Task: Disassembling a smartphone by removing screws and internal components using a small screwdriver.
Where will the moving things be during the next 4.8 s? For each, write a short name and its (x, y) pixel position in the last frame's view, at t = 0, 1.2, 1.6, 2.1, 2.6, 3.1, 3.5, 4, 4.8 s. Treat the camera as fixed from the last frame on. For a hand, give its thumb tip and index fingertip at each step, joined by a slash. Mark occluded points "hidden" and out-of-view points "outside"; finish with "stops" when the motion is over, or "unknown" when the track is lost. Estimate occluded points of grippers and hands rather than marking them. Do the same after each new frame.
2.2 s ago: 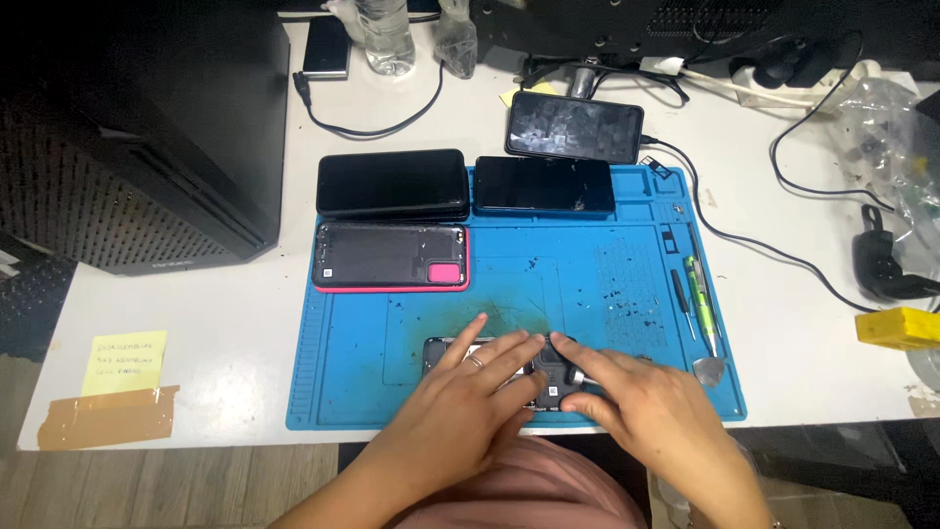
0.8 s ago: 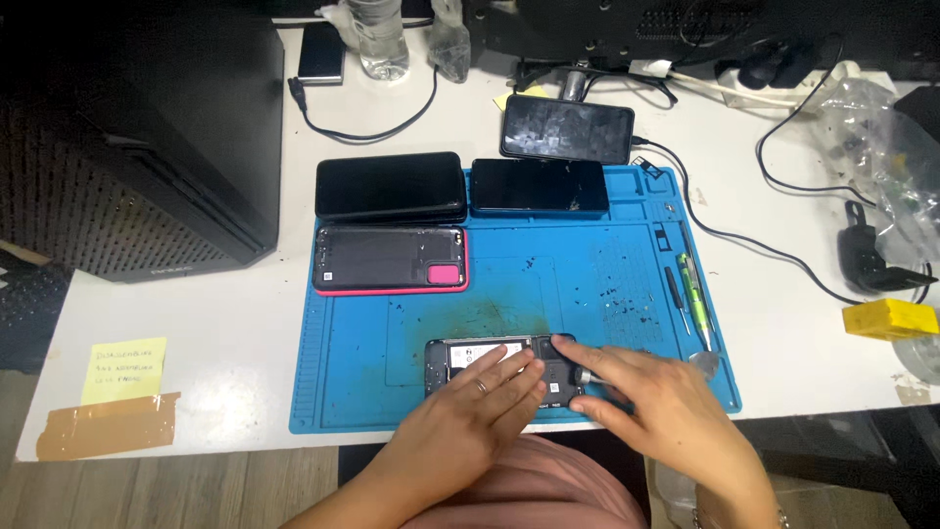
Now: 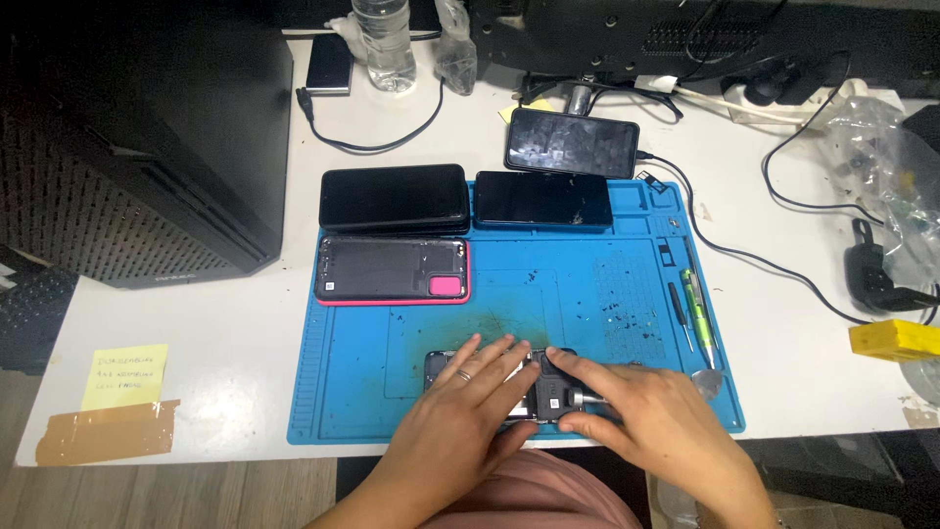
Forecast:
silver precision screwdriver: (586, 398) (595, 404) (599, 389) (574, 402) (661, 353) (686, 374) (715, 349) (735, 328) (746, 336)
left hand: (536, 424)/(540, 367) (545, 424)/(542, 377) (539, 411)/(543, 383) (544, 412)/(549, 376) (542, 412)/(563, 358) (537, 412)/(562, 367) (540, 410)/(561, 365) (539, 408)/(562, 367) (542, 421)/(548, 423)
right hand: (560, 426)/(552, 354) (577, 430)/(570, 375) (570, 418)/(572, 356) (571, 418)/(574, 343) (654, 387)/(664, 304) (670, 391)/(714, 337) (699, 366)/(767, 318) (730, 333)/(803, 295) (740, 341)/(821, 311)

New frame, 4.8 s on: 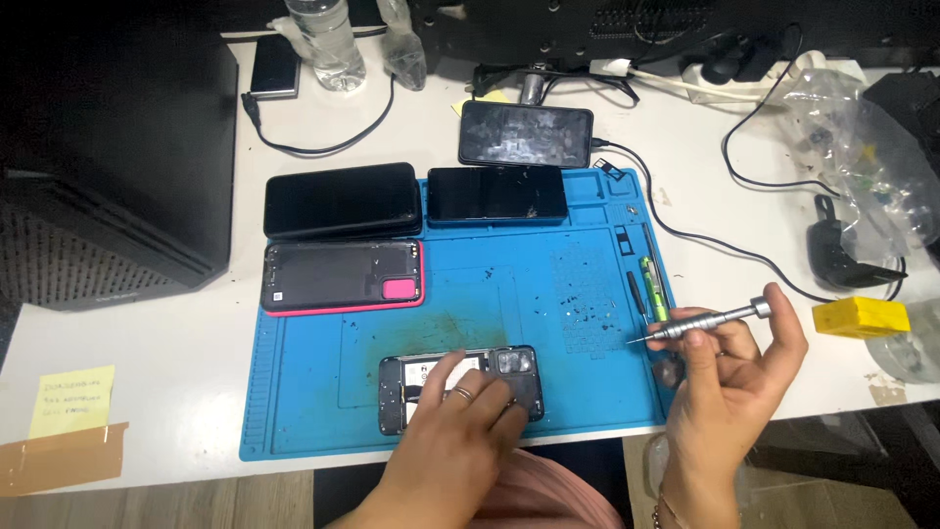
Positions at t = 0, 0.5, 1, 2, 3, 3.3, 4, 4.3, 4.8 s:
silver precision screwdriver: (702, 322) (696, 321) (692, 318) (698, 322) (698, 323) (696, 324) (696, 327) (697, 327) (726, 338)
left hand: (503, 420)/(511, 421) (501, 418)/(502, 432) (509, 455)/(521, 432) (534, 295)/(527, 305) (545, 313)/(543, 313) (534, 387)/(534, 397) (540, 408)/(535, 422) (539, 404)/(536, 422) (542, 426)/(549, 418)
right hand: (695, 327)/(775, 293) (687, 328)/(766, 291) (683, 322)/(759, 287) (688, 328)/(766, 291) (689, 330)/(763, 289) (686, 332)/(763, 292) (688, 336)/(761, 293) (689, 336)/(762, 293) (715, 340)/(806, 316)

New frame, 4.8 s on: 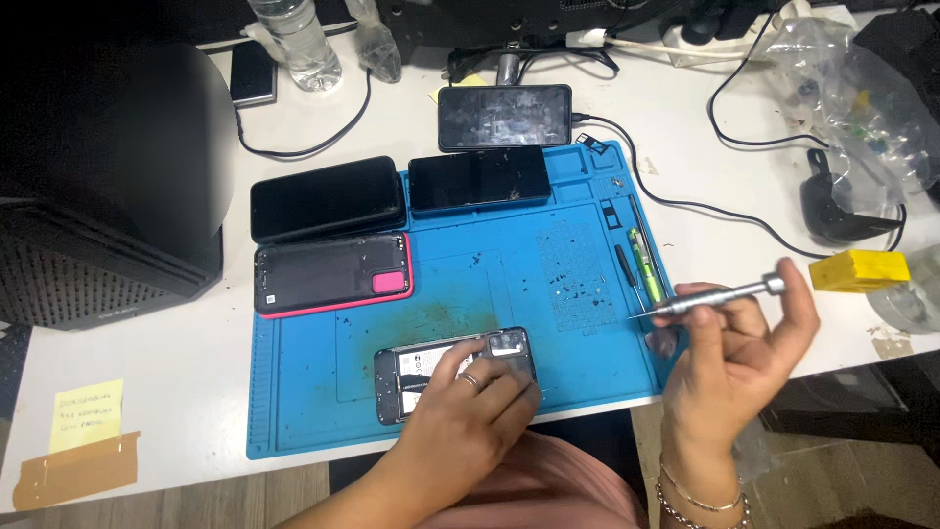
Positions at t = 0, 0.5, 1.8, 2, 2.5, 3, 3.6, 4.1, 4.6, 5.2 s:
silver precision screwdriver: (709, 298) (730, 304) (694, 302) (622, 338) (581, 357) (568, 363) (547, 373) (555, 367) (551, 368) (556, 374)
left hand: (529, 400)/(537, 391) (524, 410)/(536, 395) (517, 408)/(530, 390) (530, 417)/(520, 397) (522, 425)/(522, 398) stops
right hand: (699, 301)/(787, 269) (725, 304)/(813, 285) (681, 303)/(766, 272) (605, 351)/(664, 294) (568, 379)/(607, 321) (564, 385)/(591, 325) (544, 396)/(555, 348) (531, 388)/(573, 340) (557, 395)/(568, 343) (540, 395)/(573, 349)

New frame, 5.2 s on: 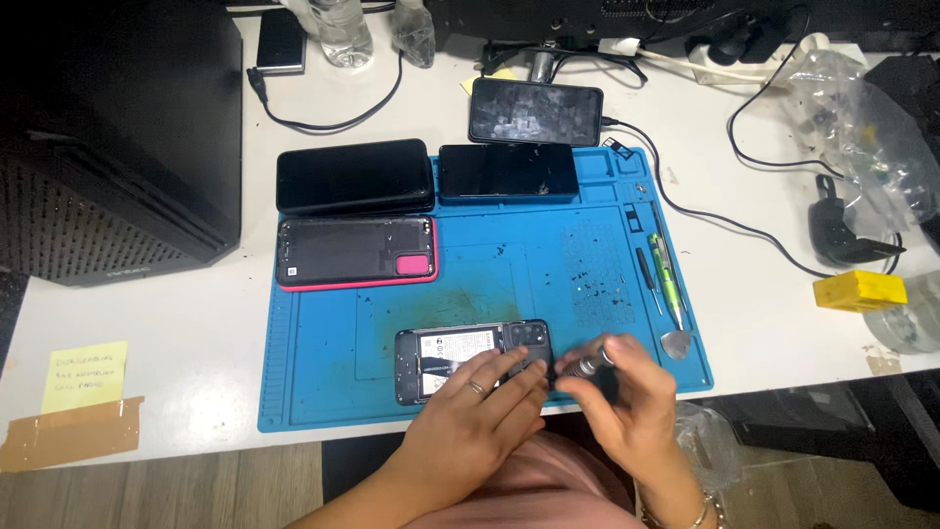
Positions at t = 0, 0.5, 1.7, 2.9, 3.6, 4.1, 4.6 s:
silver precision screwdriver: (586, 364) (592, 361) (617, 269) (588, 350) (610, 325) (608, 314) (606, 314)
left hand: (546, 417)/(545, 389) (544, 415)/(543, 387) (543, 412)/(544, 386) (501, 417)/(485, 415) (539, 405)/(530, 373) (544, 408)/(540, 362) (539, 399)/(539, 362)
right hand: (565, 385)/(610, 340) (562, 384)/(626, 342) (599, 285)/(645, 229) (575, 362)/(627, 311) (603, 333)/(649, 288) (598, 320)/(646, 274) (598, 319)/(643, 275)

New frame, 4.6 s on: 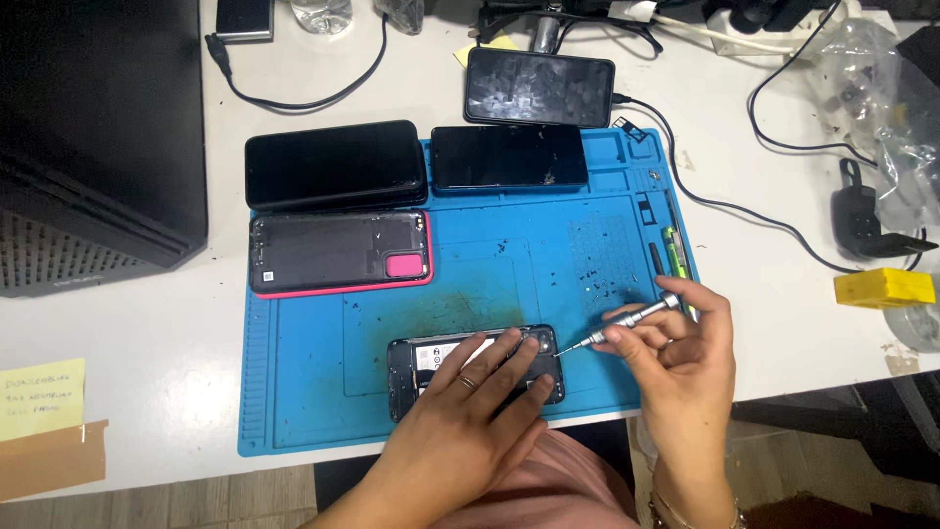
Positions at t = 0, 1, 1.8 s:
silver precision screwdriver: (620, 325) (620, 328) (585, 342)
right hand: (611, 330)/(661, 282) (603, 340)/(660, 284) (561, 362)/(608, 310)

